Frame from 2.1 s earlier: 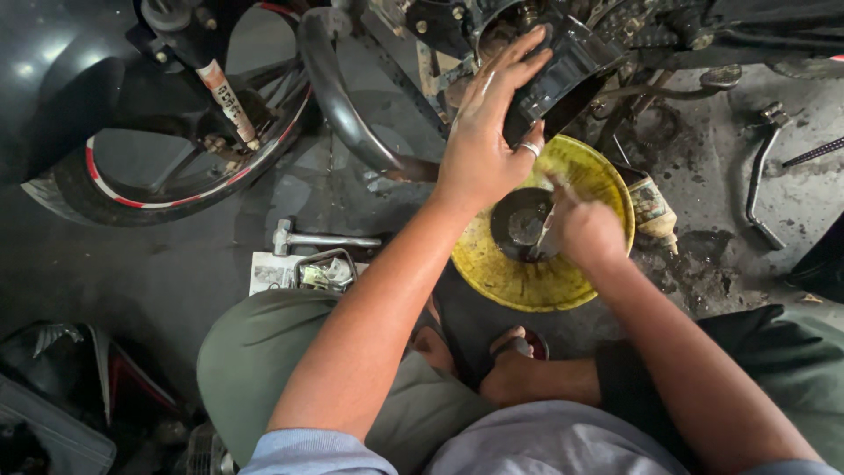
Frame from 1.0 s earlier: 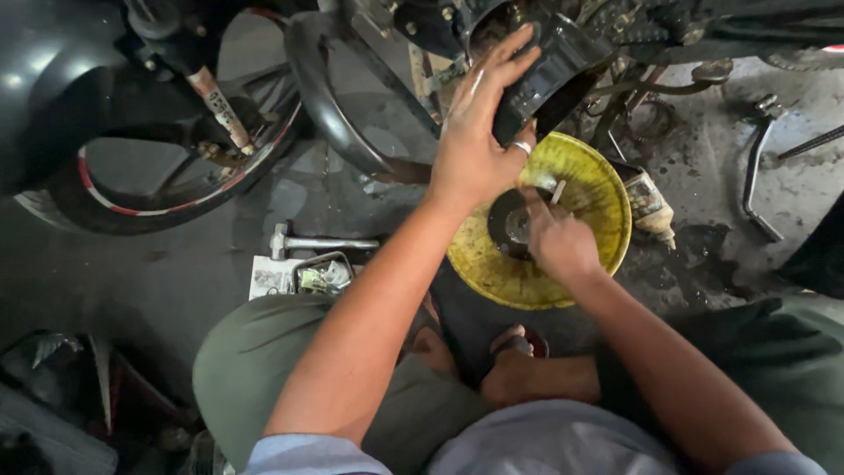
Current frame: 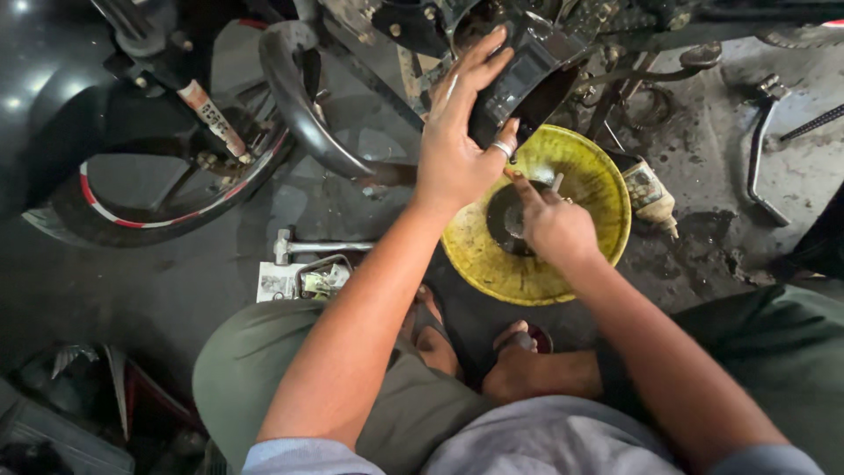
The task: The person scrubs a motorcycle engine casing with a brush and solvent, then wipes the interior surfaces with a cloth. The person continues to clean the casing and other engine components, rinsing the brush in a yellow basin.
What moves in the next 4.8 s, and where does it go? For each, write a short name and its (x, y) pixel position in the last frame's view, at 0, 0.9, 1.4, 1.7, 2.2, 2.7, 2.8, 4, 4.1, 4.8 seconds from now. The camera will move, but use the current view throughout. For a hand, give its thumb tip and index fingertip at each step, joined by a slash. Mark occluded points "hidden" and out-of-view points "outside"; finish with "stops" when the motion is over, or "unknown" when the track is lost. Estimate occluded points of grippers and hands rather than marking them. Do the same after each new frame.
orange-handled scraping tool: (513, 177) (509, 187) (534, 171) (526, 174) (589, 103) (582, 103) (555, 133) (560, 134) (587, 111) (601, 99)
right hand: (518, 212)/(506, 189) (514, 204)/(501, 185) (540, 189)/(533, 174) (543, 193)/(535, 177) (593, 151)/(587, 118) (584, 155)/(577, 119) (581, 156)/(572, 118) (591, 167)/(579, 118) (599, 165)/(589, 116) (609, 152)/(603, 110)

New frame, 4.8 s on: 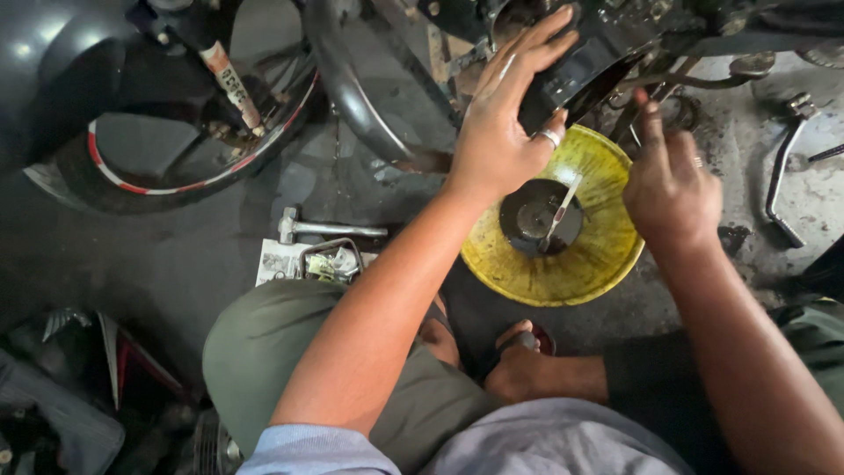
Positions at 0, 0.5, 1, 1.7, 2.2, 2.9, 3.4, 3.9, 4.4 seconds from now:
black engine casing cover: (587, 55) (586, 55) (583, 59) (582, 60) (567, 100) (540, 135) (518, 55) (525, 26) (540, 28)
orange-handled scraping tool: (641, 100) (631, 100) (617, 113) (609, 113) (695, 166) (707, 201) (744, 135) (642, 101) (561, 175)
left hand: (559, 117)/(568, 48) (558, 115)/(566, 48) (559, 113)/(565, 44) (563, 114)/(559, 41) (536, 102)/(522, 41) (561, 256)/(454, 154) (482, 182)/(446, 115) (470, 181)/(440, 97) (483, 183)/(455, 91)
right hand: (642, 156)/(641, 112) (624, 160)/(628, 112) (613, 162)/(607, 123) (613, 158)/(607, 122) (653, 179)/(665, 166) (651, 205)/(645, 194) (750, 185)/(760, 124) (647, 166)/(650, 140) (589, 203)/(594, 192)

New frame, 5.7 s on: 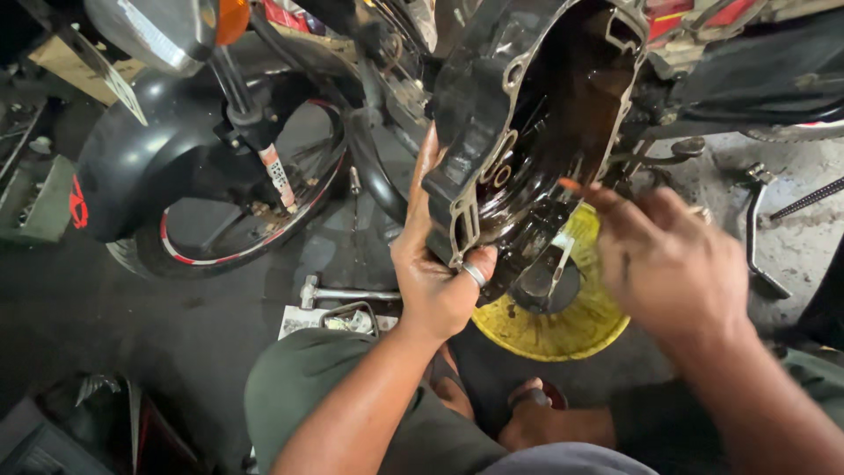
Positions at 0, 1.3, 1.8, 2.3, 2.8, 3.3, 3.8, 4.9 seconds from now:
black engine casing cover: (534, 139) (537, 139) (491, 137) (493, 135) (490, 131) (512, 148) (543, 150) (554, 178)
orange-handled scraping tool: (572, 186) (555, 208) (544, 240) (511, 251) (585, 257) (563, 218) (543, 188) (503, 273)
left hand: (485, 238)/(451, 149) (488, 237)/(457, 156) (459, 238)/(432, 182) (458, 244)/(431, 185) (442, 225)/(425, 183) (437, 207)/(424, 174) (480, 232)/(457, 179) (457, 232)/(447, 182)
right hand: (590, 229)/(590, 206) (582, 240)/(585, 224) (554, 274)/(554, 261) (546, 279)/(555, 271) (598, 281)/(605, 265) (602, 254)/(599, 221) (589, 235)/(586, 205) (538, 328)/(534, 281)

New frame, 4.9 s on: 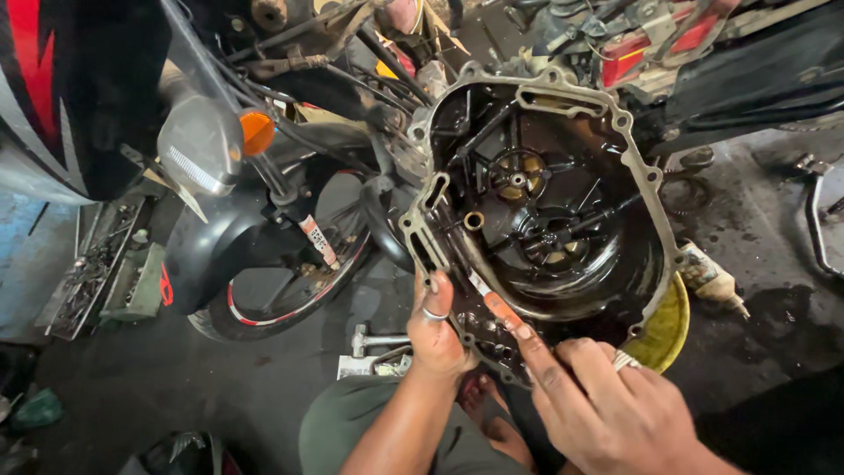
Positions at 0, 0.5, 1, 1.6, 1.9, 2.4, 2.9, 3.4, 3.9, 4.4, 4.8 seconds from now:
black engine casing cover: (543, 218) (549, 230) (584, 243) (554, 233) (561, 235) (547, 226) (552, 215) (554, 209) (553, 215) (548, 216) (542, 209)
orange-handled scraping tool: (502, 311) (731, 189) (747, 202) (617, 223) (591, 234) (671, 268) (591, 253) (588, 260) (583, 262) (575, 265) (577, 280)
left hand: (460, 278)/(449, 233) (488, 293)/(457, 216) (535, 305)/(525, 261) (506, 312)/(495, 243) (512, 317)/(501, 240) (504, 305)/(485, 238) (499, 307)/(468, 222) (506, 301)/(479, 235) (508, 299)/(479, 226) (506, 296)/(477, 226) (495, 293)/(463, 224)
right hand: (543, 360)/(529, 317) (726, 254)/(726, 224) (741, 238)/(759, 196) (640, 279)/(637, 244) (621, 274)/(621, 244) (708, 302)/(694, 268) (636, 308)/(617, 265) (627, 304)/(613, 266) (617, 306)/(605, 268) (607, 295)/(600, 264) (619, 303)/(607, 281)

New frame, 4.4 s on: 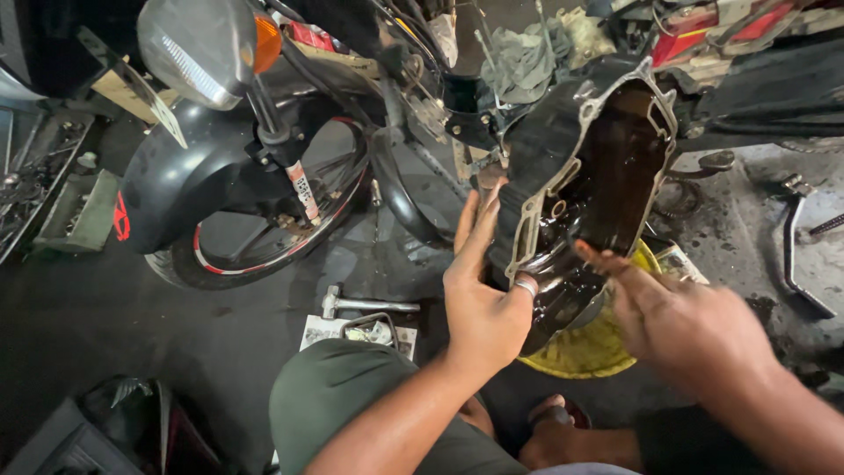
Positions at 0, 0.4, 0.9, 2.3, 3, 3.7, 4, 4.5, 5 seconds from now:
black engine casing cover: (583, 198) (576, 188) (564, 198) (728, 233) (577, 202) (621, 204) (602, 179) (622, 197) (644, 215)
orange-handled scraping tool: (589, 253) (589, 269) (619, 251) hidden (757, 238) (658, 259) (591, 283) (569, 310) (606, 275)
left hand: (520, 277)/(503, 197) (508, 272)/(485, 193) (495, 274)/(474, 201) (674, 403)/(611, 276) (518, 220)/(516, 178) (541, 276)/(529, 211) (534, 278)/(510, 215) (543, 314)/(513, 247) (563, 330)/(527, 257)
right hand: (619, 289)/(615, 256) (631, 299)/(620, 274) (656, 291)/(643, 260) (691, 304)/(674, 276) (769, 248)/(727, 256) (677, 298)/(668, 256) (625, 321)/(606, 277) (590, 339)/(560, 305) (622, 319)/(614, 262)

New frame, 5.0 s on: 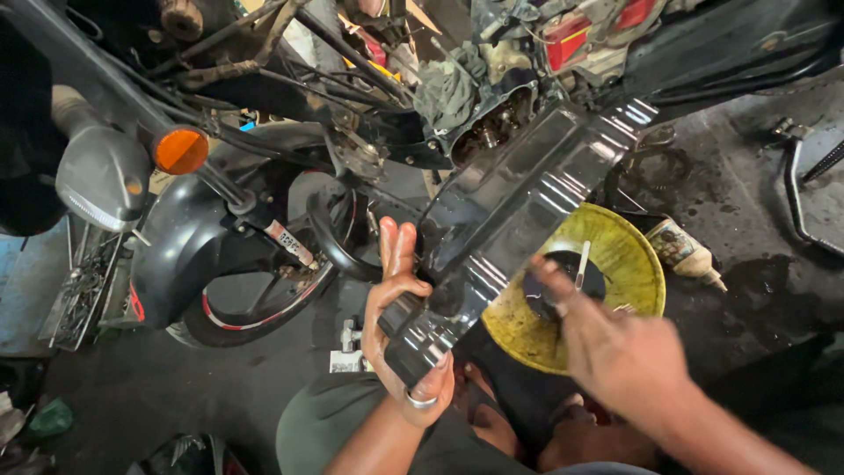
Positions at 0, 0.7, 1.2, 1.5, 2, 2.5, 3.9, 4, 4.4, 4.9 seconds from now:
black engine casing cover: (514, 231) (512, 245) (488, 225) (474, 224) (506, 246) (537, 263) (491, 212) (487, 208) (494, 209) (501, 202)
orange-handled scraping tool: (547, 277) (542, 315) (540, 290) (543, 281) (555, 288) hidden (681, 222) (678, 221) (568, 248) (556, 217)
left hand: (442, 356)/(429, 286) (435, 353)/(433, 282) (425, 316)/(419, 257) (420, 307)/(411, 252) (437, 348)/(442, 279) (461, 359)/(468, 286) (456, 205)/(440, 185) (456, 205)/(435, 184) (463, 213)/(451, 186) (484, 239)/(472, 194)
right hand: (571, 317)/(552, 263) (559, 328)/(540, 293) (575, 321)/(541, 281) (576, 306)/(550, 285) (569, 313)/(553, 284) (558, 339)/(552, 326) (712, 248)/(693, 213) (707, 246)/(692, 213) (598, 264)/(581, 241) (566, 246)/(561, 233)

